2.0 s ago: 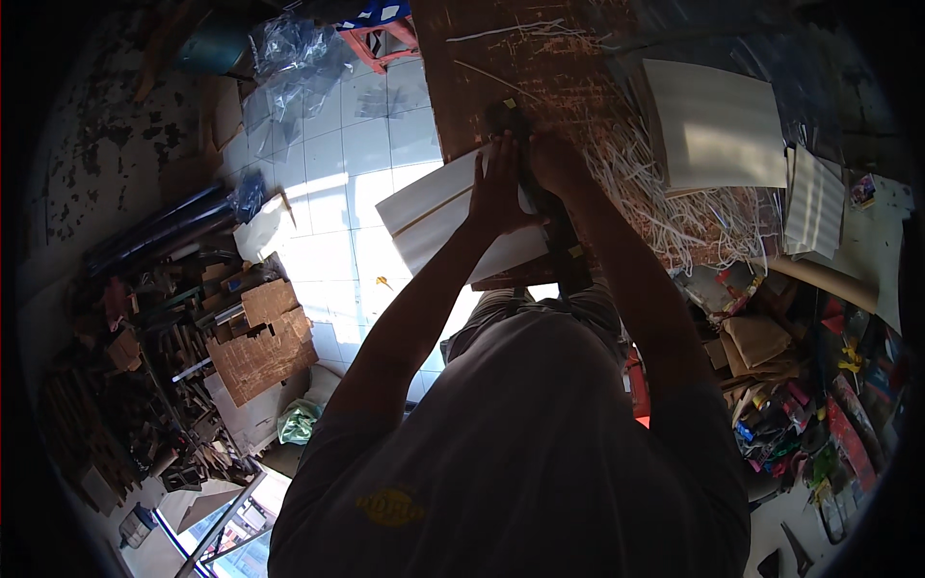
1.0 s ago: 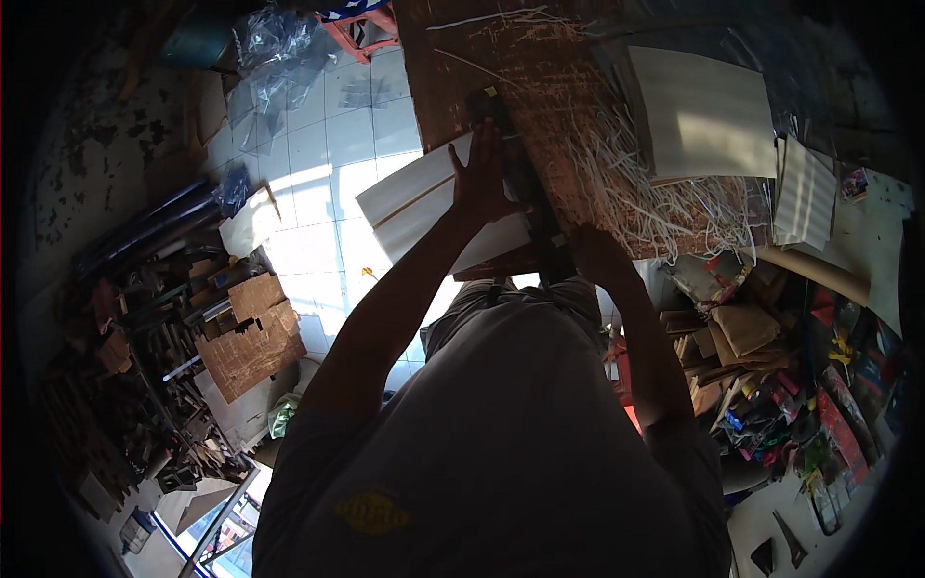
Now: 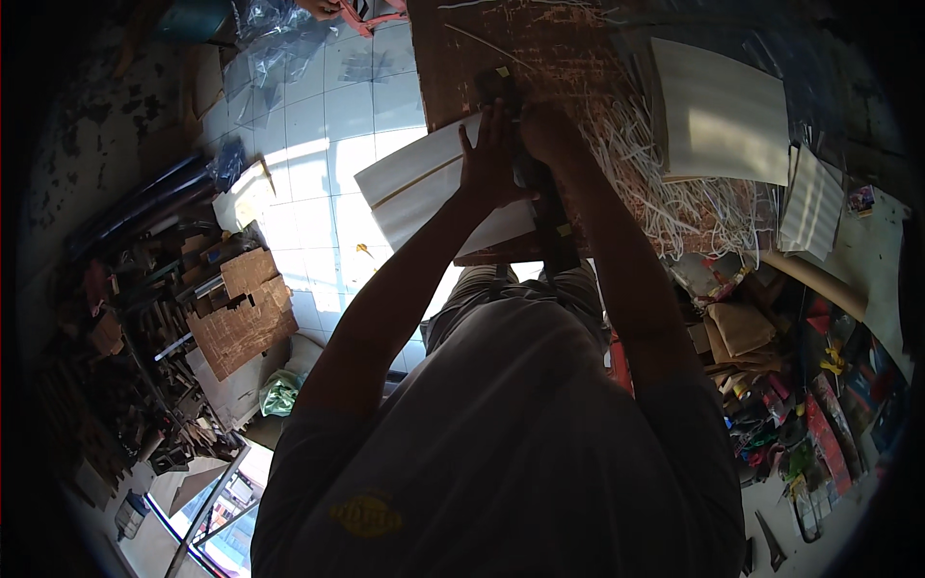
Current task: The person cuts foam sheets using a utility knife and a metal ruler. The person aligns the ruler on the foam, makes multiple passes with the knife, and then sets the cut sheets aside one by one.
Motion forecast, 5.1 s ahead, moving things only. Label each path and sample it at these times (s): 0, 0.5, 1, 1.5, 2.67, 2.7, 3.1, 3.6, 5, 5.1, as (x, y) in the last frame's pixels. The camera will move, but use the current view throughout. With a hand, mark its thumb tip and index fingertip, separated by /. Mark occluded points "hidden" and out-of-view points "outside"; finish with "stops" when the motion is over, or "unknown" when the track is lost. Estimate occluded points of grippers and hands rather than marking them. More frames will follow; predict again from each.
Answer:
red utility knife: (526, 121) (558, 206) (572, 185) (533, 116) (576, 242) (576, 243) (578, 242) (540, 150) (573, 239) (571, 241)
right hand: (523, 119)/(529, 117) (561, 219)/(567, 214) (572, 200)/(575, 192) (530, 117)/(537, 115) (582, 257)/(586, 246) (582, 256)/(586, 245) (583, 260)/(588, 249) (542, 151)/(552, 159) (554, 251)/(576, 242) (556, 249)/(576, 241)

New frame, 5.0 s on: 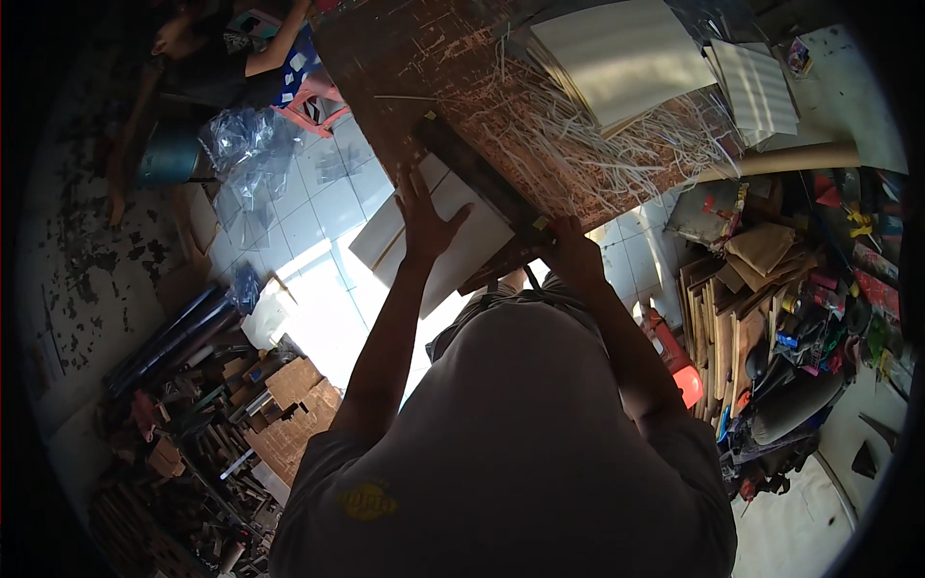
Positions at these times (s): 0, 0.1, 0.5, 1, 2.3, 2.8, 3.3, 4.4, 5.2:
white foam sheet with brown stripe: (434, 231) (435, 231) (437, 234) (438, 234) (438, 234) (438, 234) (438, 234) (437, 228) (400, 247)
dark metal ruler: (486, 182) (486, 183) (488, 184) (489, 182) (486, 183) (485, 183) (486, 181) (488, 187) (516, 151)
red utility knife: (554, 227) (554, 230) (550, 230) (548, 233) (544, 232) (542, 231) (543, 228) (548, 209) (571, 189)
left hand: (473, 208)/(413, 164) (445, 224)/(390, 192) (525, 225)/(488, 175) (525, 227)/(488, 177) (529, 205)/(484, 173) (529, 205)/(485, 172) (529, 203)/(485, 172) (389, 254)/(386, 246) (333, 276)/(328, 267)
right hand: (541, 245)/(558, 229) (543, 242)/(559, 229) (550, 240)/(559, 231) (545, 242)/(556, 235) (537, 242)/(550, 231) (535, 236)/(548, 225) (533, 236)/(546, 217) (536, 215)/(546, 203) (561, 213)/(578, 190)

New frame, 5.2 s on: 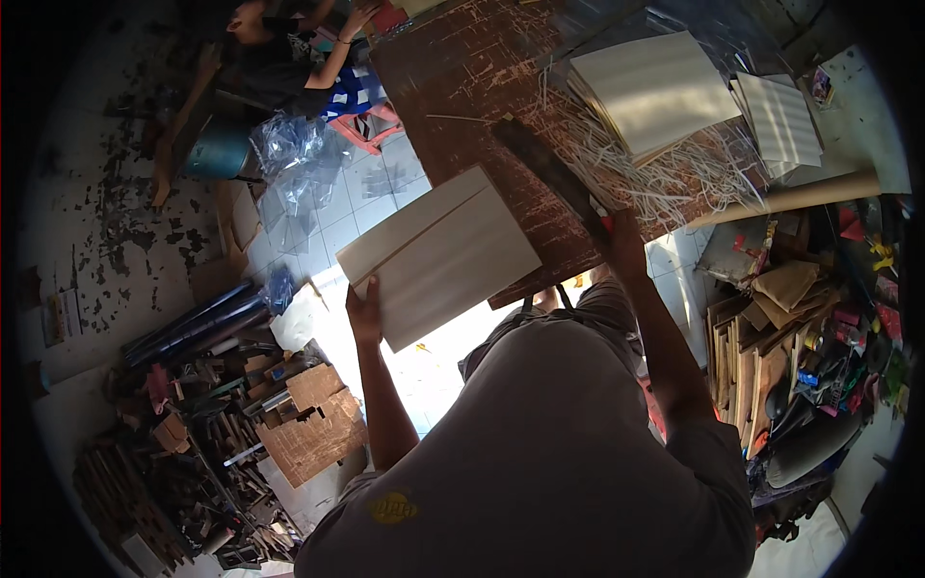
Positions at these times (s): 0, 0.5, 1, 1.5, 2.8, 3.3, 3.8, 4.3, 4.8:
white foam sheet with brown stripe: (439, 257) (465, 263) (488, 256) (494, 288) (493, 233) (774, 105) (777, 119) stops
plain white foam sheet: (656, 91) (656, 91) (656, 91) (656, 91) (656, 91) (656, 91) (643, 92) (626, 51) (470, 234)
red utility knife: (603, 215) (601, 184) (676, 149) (559, 218) (644, 243) (702, 249) (695, 230) (642, 177) (606, 220)
left hand: (373, 277)/(368, 269) (383, 275)/(380, 262) (403, 272)/(398, 258) (438, 306)/(429, 302) (388, 263)/(395, 251) (737, 82)/(724, 83) (601, 108)/(565, 102) (572, 47)/(544, 40) (409, 281)/(404, 275)
right hand: (593, 238)/(609, 217) (558, 202)/(585, 204) (652, 150)/(664, 144) (560, 229)/(566, 224) (645, 258)/(647, 250) (704, 263)/(706, 263) (698, 240)/(700, 241) (644, 190)/(642, 170) (606, 236)/(614, 210)

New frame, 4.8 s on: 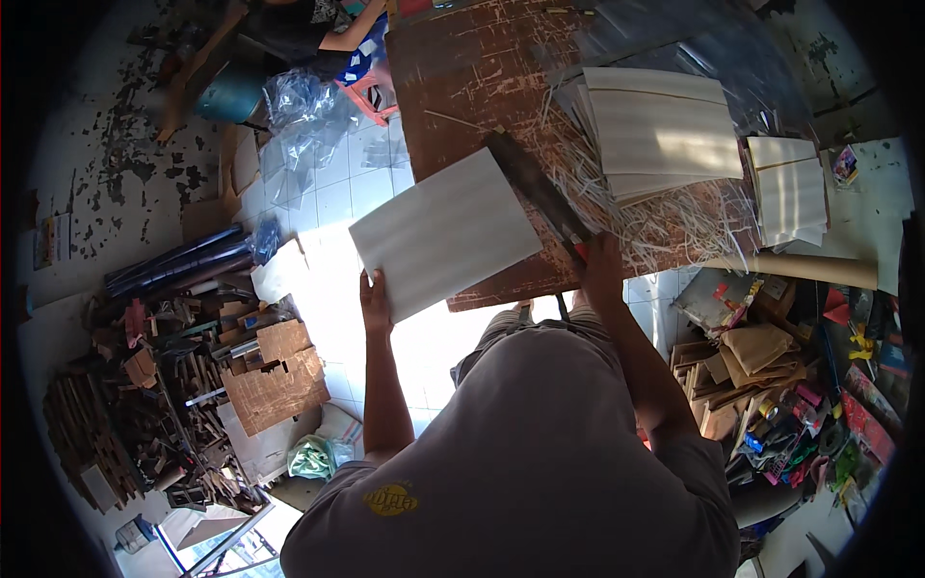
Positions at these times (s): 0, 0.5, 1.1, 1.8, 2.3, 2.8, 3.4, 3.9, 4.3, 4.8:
dark metal ruler: (539, 194) (522, 183) (493, 215) (496, 215) (497, 216) (494, 217) (502, 226) (498, 215) (500, 218) (502, 222)
red utility knife: (578, 250) (575, 240) (527, 265) (531, 276) (532, 281) (522, 218) (492, 178) (543, 271) (521, 209) (496, 176)
left hand: (377, 271)/(375, 262) (398, 274)/(396, 272) (469, 246)/(443, 212) (504, 237)/(484, 188) unknown
right hand: (575, 265)/(588, 242) (563, 260)/(581, 241) (522, 282)/(541, 258) (522, 289)/(538, 268) (526, 292)/(542, 269) (519, 217)/(531, 213) (485, 172)/(498, 171) (547, 277)/(553, 277) (520, 217)/(535, 219) (492, 172)/(504, 175)

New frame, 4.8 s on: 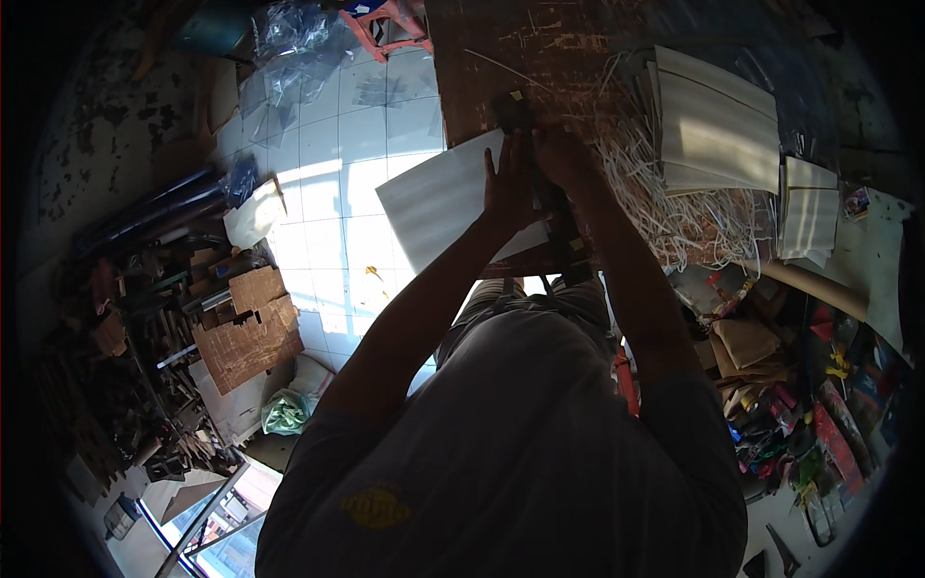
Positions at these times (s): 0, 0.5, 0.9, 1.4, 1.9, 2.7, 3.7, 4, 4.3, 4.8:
red utility knife: (536, 134) (559, 183) (589, 252) (535, 133) (553, 171) (585, 244) (529, 135) (539, 151) (588, 261) (587, 222)
right hand: (534, 130)/(543, 134) (557, 193)/(566, 191) (586, 258)/(589, 251) (533, 130)/(540, 127) (550, 173)/(559, 176) (585, 252)/(591, 250) (529, 131)/(539, 132) (538, 146)/(543, 142) (589, 270)/(591, 268) (579, 228)/(592, 217)

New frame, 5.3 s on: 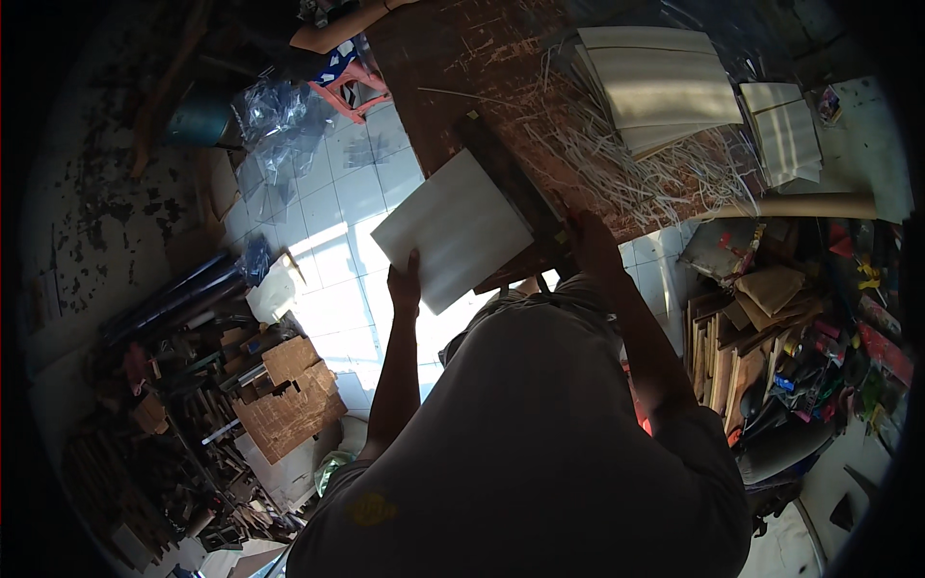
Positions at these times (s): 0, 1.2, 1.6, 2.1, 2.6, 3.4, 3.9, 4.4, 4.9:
plain white foam sheet: (454, 230) (462, 231) (461, 230) (458, 227) (455, 231) (457, 230) (438, 232) (573, 138) (778, 123)
dark metal ruler: (512, 185) (513, 186) (516, 184) (516, 185) (517, 188) (517, 188) (516, 175) (541, 175) (567, 175)
red utility knife: (564, 208) (570, 239) (570, 236) (570, 220) (610, 180) (587, 167) (557, 219) (609, 224) (634, 233)
left hand: (417, 250)/(404, 249) (550, 226)/(503, 172) (550, 225)/(503, 172) (502, 231)/(465, 189) (481, 242)/(438, 202) (410, 242)/(407, 240) (377, 244)/(372, 240) (425, 120)/(424, 107) (648, 81)/(599, 58)
right hand: (570, 225)/(575, 216) (573, 260)/(575, 241) (580, 266)/(580, 251) (564, 227)/(566, 214) (590, 199)/(600, 195) (583, 175)/(589, 171) (551, 243)/(568, 225) (601, 231)/(609, 215) (636, 247)/(643, 231)

